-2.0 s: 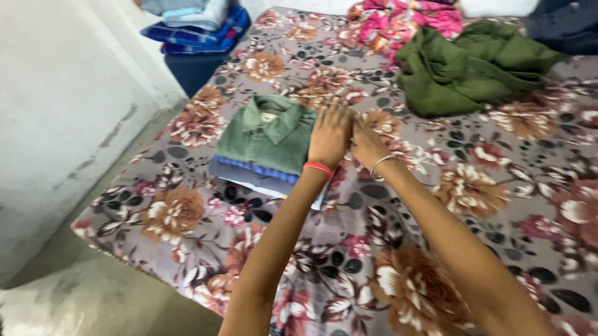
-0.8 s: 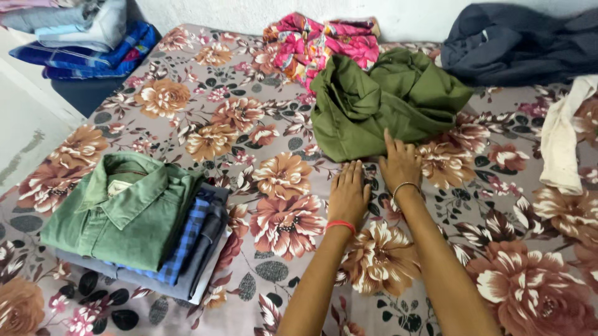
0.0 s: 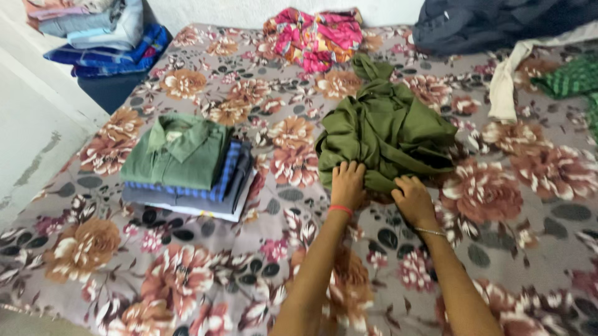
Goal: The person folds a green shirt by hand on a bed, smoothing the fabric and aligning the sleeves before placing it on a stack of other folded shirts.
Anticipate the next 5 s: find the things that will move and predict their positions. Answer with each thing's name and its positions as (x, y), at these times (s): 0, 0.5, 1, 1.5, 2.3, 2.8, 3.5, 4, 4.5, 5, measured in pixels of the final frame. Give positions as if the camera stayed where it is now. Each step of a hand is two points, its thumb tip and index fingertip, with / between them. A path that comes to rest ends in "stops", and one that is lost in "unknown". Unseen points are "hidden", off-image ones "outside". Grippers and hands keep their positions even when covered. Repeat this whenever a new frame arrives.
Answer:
olive green button-up shirt: (387, 133) (391, 172) (398, 172) (434, 180) (488, 153) (488, 163) (469, 162) (475, 172) (476, 170) (469, 172)
left hand: (363, 188)/(363, 172) (360, 228)/(363, 218) (331, 216)/(339, 189) (360, 221)/(347, 178) (420, 195)/(410, 174) (368, 181)/(370, 172) (351, 174)/(344, 151) (363, 197)/(367, 182) (357, 197)/(353, 189) (387, 193)/(384, 183)
right hand: (395, 190)/(396, 181) (416, 219)/(408, 209) (476, 203)/(473, 195) (528, 208)/(538, 194) (482, 180)/(467, 182) (433, 193)/(449, 167) (517, 186)/(522, 177) (434, 189)/(435, 172) (430, 194)/(428, 187) (397, 207)/(399, 201)

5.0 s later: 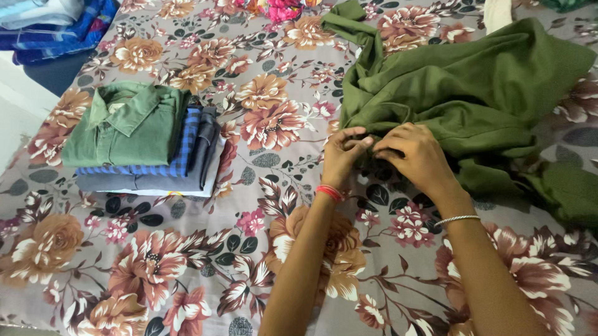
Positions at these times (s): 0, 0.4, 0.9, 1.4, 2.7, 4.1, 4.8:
olive green button-up shirt: (458, 103) (457, 104) (457, 103) (454, 102) (451, 104) (425, 106) (554, 113)
left hand: (368, 141)/(364, 130) (369, 144)/(369, 134) (373, 146)/(370, 126) (374, 148)/(369, 128) (375, 153)/(363, 133) (332, 162)/(325, 148) (460, 59)/(459, 38)
right hand: (379, 153)/(380, 147) (384, 146)/(386, 139) (382, 147)/(381, 135) (383, 148)/(384, 142) (384, 146)/(383, 143) (451, 118)/(441, 100) (556, 65)/outside

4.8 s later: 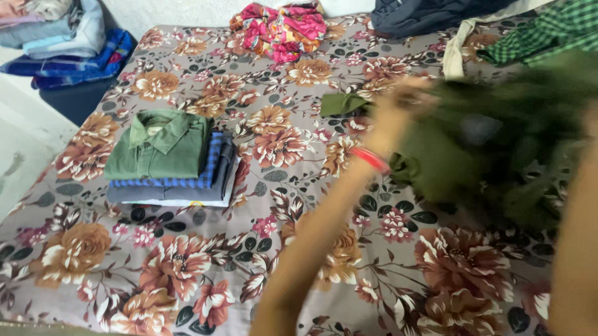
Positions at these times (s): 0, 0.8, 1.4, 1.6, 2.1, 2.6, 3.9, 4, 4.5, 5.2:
olive green button-up shirt: (495, 140) (417, 136) (405, 135) (399, 133) (412, 135) (415, 141) (415, 141) (412, 140) (411, 139) (415, 136)
left hand: (430, 101)/(428, 88) (347, 176)/(344, 174) (346, 159)/(341, 155) (345, 159)/(344, 157) (347, 155)/(343, 154) (353, 161)/(349, 159) (353, 147)/(354, 135) (356, 150)/(366, 133) (363, 152)/(363, 141) (320, 131)/(323, 119)
right hand: (496, 107)/(530, 70) (365, 172)/(366, 171) (355, 128)/(354, 123) (372, 132)/(368, 123) (367, 149)/(371, 145) (369, 150)/(373, 147) (365, 154)/(369, 146) (365, 154)/(367, 145) (369, 151)/(371, 146) (368, 146)/(370, 142)

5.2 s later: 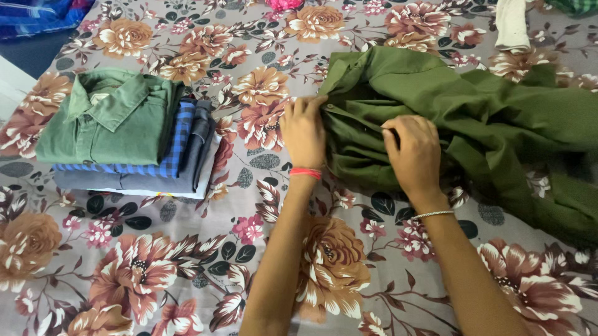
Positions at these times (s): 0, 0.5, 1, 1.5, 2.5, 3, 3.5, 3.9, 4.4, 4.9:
left hand: (319, 112)/(322, 95) (371, 143)/(357, 139) (374, 150)/(372, 143) (376, 137)/(376, 133) (377, 133)/(383, 110) (380, 136)/(379, 120) (357, 123)/(361, 116) (341, 122)/(342, 102) (397, 151)/(391, 147) (394, 147)/(391, 142)
right hand: (385, 134)/(388, 129) (393, 132)/(401, 127) (394, 133)/(402, 129) (390, 130)/(392, 123) (386, 136)/(390, 126) (391, 132)/(396, 129) (403, 133)/(401, 126) (413, 130)/(408, 113) (412, 126)/(409, 113) (409, 132)/(411, 125)

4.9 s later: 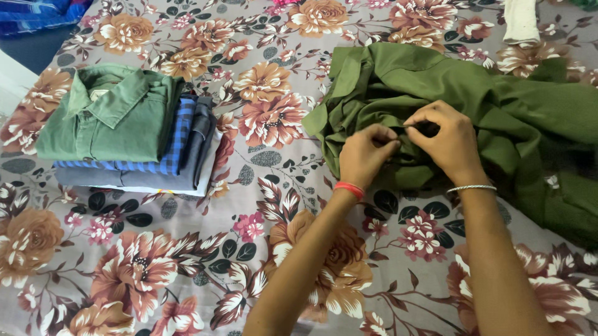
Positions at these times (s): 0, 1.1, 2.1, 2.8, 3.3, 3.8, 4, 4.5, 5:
olive green button-up shirt: (455, 119) (454, 118) (460, 115) (394, 93) (384, 107) (396, 135) (395, 139) (394, 141) (397, 134)
left hand: (394, 144)/(390, 139) (382, 135)/(377, 117) (380, 133)/(384, 119) (258, 64)/(247, 24) (340, 163)/(351, 148) (336, 222)/(339, 202) (312, 187)/(294, 177) (297, 157)/(296, 151) (373, 187)/(367, 175)
right hand: (409, 129)/(411, 121) (396, 134)/(398, 122) (416, 131)/(414, 124) (459, 139)/(473, 116) (512, 127)/(507, 126) (450, 131)/(453, 116) (369, 157)/(373, 141) (367, 159)/(375, 151) (375, 165)/(380, 158)

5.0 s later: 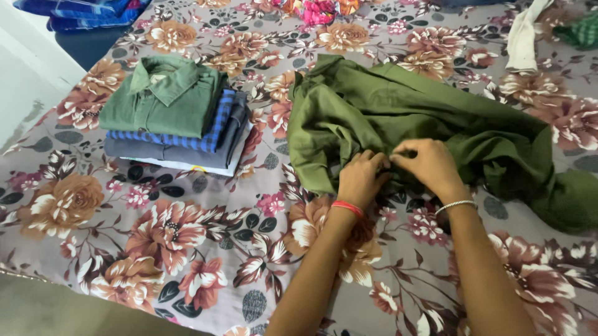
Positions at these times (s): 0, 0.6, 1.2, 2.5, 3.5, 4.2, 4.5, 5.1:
olive green button-up shirt: (416, 129) (416, 128) (416, 129) (417, 129) (431, 130) (429, 105) (417, 109) (424, 109)
left hand: (390, 174)/(386, 162) (383, 152)/(383, 146) (376, 152)/(374, 144) (380, 153)/(380, 139) (348, 87)/(348, 85) (388, 66)/(383, 52) (388, 145)/(366, 135) (386, 191)/(374, 187)
right hand: (394, 156)/(398, 151) (417, 138)/(416, 139) (387, 146)/(392, 137) (384, 154)/(390, 145) (409, 153)/(418, 139) (440, 136)/(454, 128) (441, 132)/(452, 126) (447, 162)/(430, 153)

